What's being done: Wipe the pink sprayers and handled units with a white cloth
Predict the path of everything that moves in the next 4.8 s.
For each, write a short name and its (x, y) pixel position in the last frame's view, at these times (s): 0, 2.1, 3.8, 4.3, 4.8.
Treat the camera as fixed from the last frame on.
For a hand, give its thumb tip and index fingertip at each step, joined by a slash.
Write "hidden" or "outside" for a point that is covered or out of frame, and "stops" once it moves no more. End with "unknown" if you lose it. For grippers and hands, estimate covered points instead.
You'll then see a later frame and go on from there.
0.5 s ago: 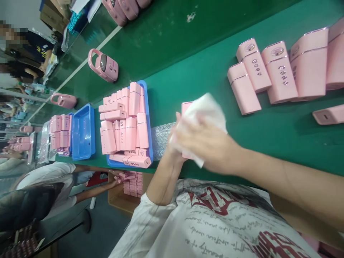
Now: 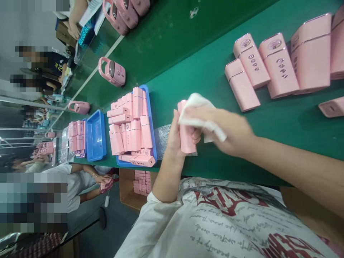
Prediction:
white cloth: (200, 113) (194, 128) (175, 124) (179, 123) (191, 122)
pink rectangular sprayer: (187, 128) (221, 79) stops
pink handled unit: (113, 72) (132, 48) (149, 145) (160, 139) (169, 133)
left hand: (174, 112)/(195, 113) (125, 36)/(124, 45) (146, 135)/(167, 127) (146, 130)/(164, 123) (143, 133)/(167, 124)
right hand: (202, 127)/(185, 121) (195, 115)/(185, 117) (180, 147)/(160, 138) (183, 144)/(163, 135) (194, 127)/(180, 115)

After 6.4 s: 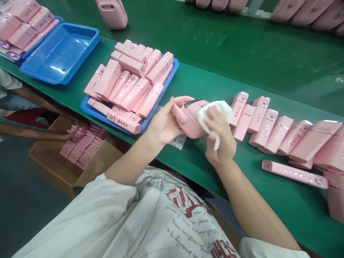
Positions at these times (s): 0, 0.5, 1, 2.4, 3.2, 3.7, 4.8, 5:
white cloth: (215, 116) (228, 119) (222, 123) (232, 122) (219, 134) (229, 129) (197, 121) (211, 108)
pink rectangular sprayer: (238, 108) (238, 108) (235, 106) (248, 70) stops
pink handled unit: (191, 117) (192, 121) (199, 100) (232, 54) stops
pink handled unit: (113, 12) (113, 12) (113, 12) (113, 12) (157, 22) (199, 120) (187, 109) (186, 114)
left hand: (177, 97)/(191, 96) (178, 101)/(194, 105) (219, 84)/(214, 88) outside (160, 5)/(160, 2) (196, 103)/(210, 111) (183, 102)/(191, 89) (180, 99)/(188, 88)
right hand: (208, 137)/(202, 119) (232, 115)/(213, 107) (221, 123)/(227, 115) (227, 98)/(222, 98) (230, 116)/(219, 111) (247, 115)/(236, 116) (191, 133)/(185, 115) (192, 127)/(189, 108)

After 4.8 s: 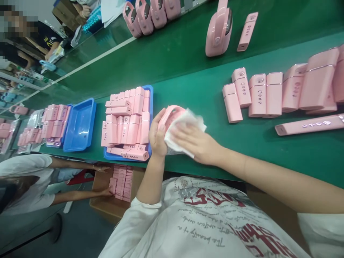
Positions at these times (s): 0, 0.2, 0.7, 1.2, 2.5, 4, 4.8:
white cloth: (184, 129) (190, 112) (195, 116) (196, 112) (191, 129) (185, 124) (185, 119)
pink handled unit: (173, 122) (176, 125) (179, 127) (190, 134) (181, 159) (183, 138) (184, 135)
left hand: (163, 123)/(165, 109) (160, 121)/(163, 109) (161, 124)/(165, 112) (186, 146)/(186, 125) (185, 162)/(176, 139) (188, 156)/(171, 131) (192, 149)/(169, 129)
right hand: (184, 140)/(172, 130) (183, 135)/(173, 122) (197, 118)/(186, 114) (203, 112)/(191, 119) (197, 178)/(182, 134) (188, 154)/(180, 125) (189, 145)/(183, 122)

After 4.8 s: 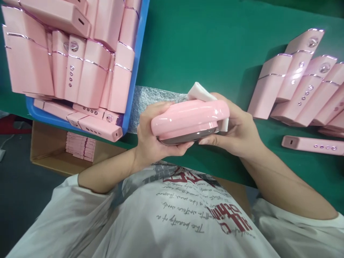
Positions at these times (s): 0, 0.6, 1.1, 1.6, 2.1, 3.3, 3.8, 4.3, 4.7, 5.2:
white cloth: (204, 95) (199, 97) (211, 102) (234, 125) (214, 135) (247, 122) (245, 109) (238, 116) (231, 112) (242, 32)
pink handled unit: (189, 121) (189, 120) (191, 126) (191, 139) (184, 149) (176, 146) (200, 112) outside hidden outside
pink rectangular sprayer: (270, 86) (270, 86) (270, 86) (270, 86) (270, 86) (270, 86) (270, 86) (268, 86) (262, 71) outside
left hand: (193, 145)/(171, 107) (185, 150)/(172, 105) (184, 153)/(173, 112) (184, 169)/(175, 123) (180, 153)/(194, 119) (127, 88)/(162, 94) (145, 67)/(165, 76) unknown
right hand: (196, 143)/(196, 98) (187, 147)/(193, 100) (194, 150)/(202, 103) (233, 134)/(218, 120) (185, 158)/(188, 145) (252, 108)/(268, 88) (247, 106)/(270, 83) (239, 114)/(259, 85) (232, 99)/(254, 66) outside

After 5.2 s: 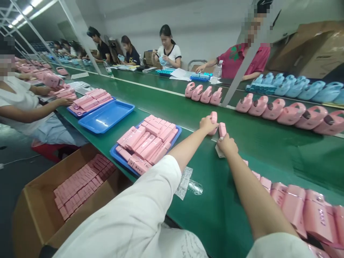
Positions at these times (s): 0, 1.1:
white cloth: (219, 150) (214, 169)
pink handled unit: (213, 123) (218, 129)
pink rectangular sprayer: (222, 131) (231, 136)
left hand: (218, 124)/(213, 118) (152, 119)/(147, 119)
right hand: (218, 139)/(224, 137) (208, 160)/(210, 155)

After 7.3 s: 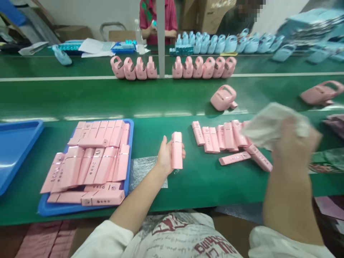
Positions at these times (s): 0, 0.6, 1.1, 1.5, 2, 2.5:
white cloth: (271, 125) (179, 148) (179, 150) (199, 139) (198, 141) (181, 159)
left hand: (165, 136)/(182, 138) (159, 137)/(183, 138) (158, 137)/(183, 138) (164, 132)/(182, 143) (181, 139)/(184, 143) (177, 139)/(186, 143)
right hand: (259, 120)/(255, 122) (179, 159)/(171, 148) (180, 164)/(172, 154) (206, 135)/(198, 133) (203, 138)/(194, 138) (185, 163)/(175, 157)

